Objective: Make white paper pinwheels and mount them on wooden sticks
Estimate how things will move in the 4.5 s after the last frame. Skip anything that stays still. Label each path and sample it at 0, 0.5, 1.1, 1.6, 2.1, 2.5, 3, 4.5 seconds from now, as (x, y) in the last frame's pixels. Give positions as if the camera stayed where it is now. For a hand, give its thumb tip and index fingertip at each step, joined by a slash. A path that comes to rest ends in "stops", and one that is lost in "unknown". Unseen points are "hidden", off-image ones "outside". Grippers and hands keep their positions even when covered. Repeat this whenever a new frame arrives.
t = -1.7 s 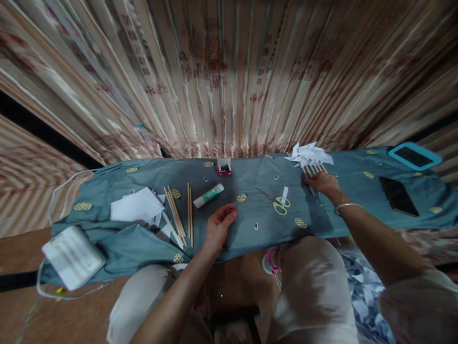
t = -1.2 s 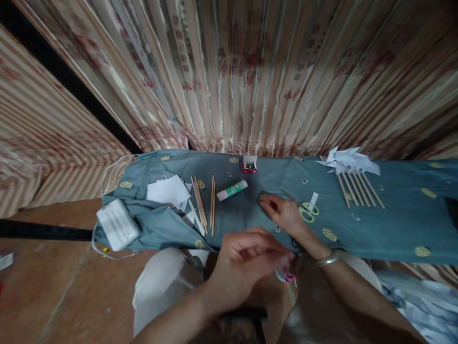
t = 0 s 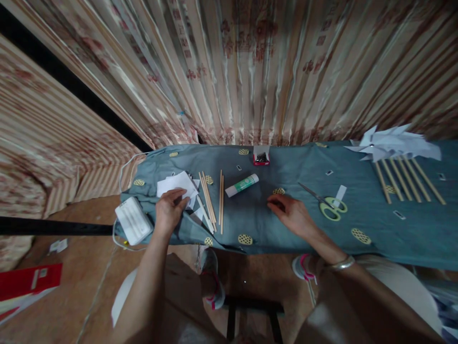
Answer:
white paper sheet: (175, 185) (175, 186) (174, 186) (275, 221) (285, 215) (285, 216) (282, 213) (273, 215)
left hand: (187, 198)/(187, 194) (183, 196)/(184, 197) (181, 193)/(182, 194) (254, 204)/(248, 203) (273, 206)/(266, 196) (272, 219)/(273, 205) (280, 234)/(283, 229) (278, 254)/(288, 237)
right hand: (270, 204)/(267, 204) (270, 204)/(267, 203) (270, 204)/(267, 204) (300, 188)/(283, 192) (284, 203)/(283, 206) (300, 212)/(291, 209) (302, 223)/(288, 219) (278, 208)/(274, 209)

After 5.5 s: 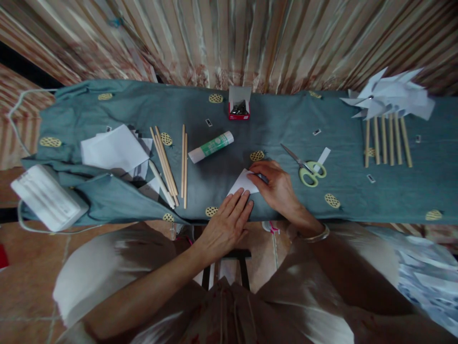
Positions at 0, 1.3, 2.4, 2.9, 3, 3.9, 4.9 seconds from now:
white paper sheet: (244, 183) (247, 182) (251, 184) (256, 182) (257, 182) (243, 158) (242, 158)
green-handled scissors: (305, 167) (305, 167) (305, 167) (300, 161) (300, 162) (291, 161) (272, 188)
left hand: (246, 225)/(253, 203) (245, 226)/(252, 203) (222, 222)/(233, 207) (252, 196)/(254, 184) (252, 194)/(253, 186) (245, 162)/(242, 164) (236, 164)/(244, 164)
right hand: (250, 174)/(247, 177) (248, 182)/(259, 156) (289, 181)/(280, 165) (306, 171)/(298, 165) (309, 173)/(303, 166) (294, 171)/(295, 160) (270, 196)/(258, 189)

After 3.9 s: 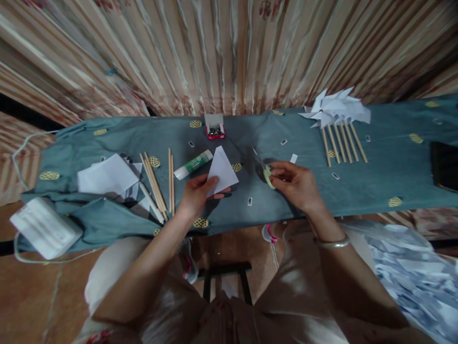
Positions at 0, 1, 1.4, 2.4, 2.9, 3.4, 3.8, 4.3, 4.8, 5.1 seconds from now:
white paper sheet: (221, 172) (221, 172) (221, 173) (223, 175) (227, 179) (230, 182) (233, 185) (239, 189) (234, 187) (216, 174)
green-handled scissors: (265, 170) (247, 195) (247, 195) (246, 195) (247, 194) (248, 194) (250, 195) (256, 196) (269, 184) (251, 203)
left hand: (222, 175)/(221, 177) (217, 178)/(223, 177) (219, 178)/(223, 178) (221, 180)/(226, 180) (226, 184)/(232, 185) (229, 188)/(233, 190) (231, 191)/(237, 193) (237, 196)/(245, 198) (233, 192)/(238, 192) (215, 177)/(220, 177)
right hand: (266, 178)/(267, 168) (244, 202)/(237, 197) (243, 202)/(237, 198) (242, 204)/(237, 196) (243, 203)/(238, 197) (243, 204)/(240, 195) (244, 204)/(240, 187) (249, 204)/(244, 188) (261, 188)/(264, 187) (253, 200)/(247, 210)

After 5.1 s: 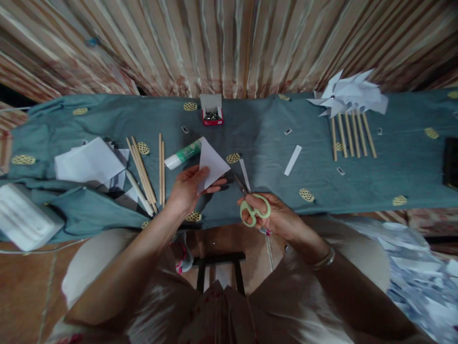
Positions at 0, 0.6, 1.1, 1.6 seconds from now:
white paper sheet: (211, 164) (212, 166) (214, 169) (219, 173)
green-handled scissors: (248, 199) (286, 191) (277, 215) (298, 184)
narrow white paper strip: (245, 174) (265, 177) (269, 178) (288, 170)
left hand: (210, 168)/(215, 167) (212, 170)/(216, 169) (212, 173)/(217, 171) (219, 179)/(223, 177)
right hand: (251, 195)/(243, 206) (291, 183)/(285, 195) (274, 219)/(276, 223) (294, 188)/(299, 183)

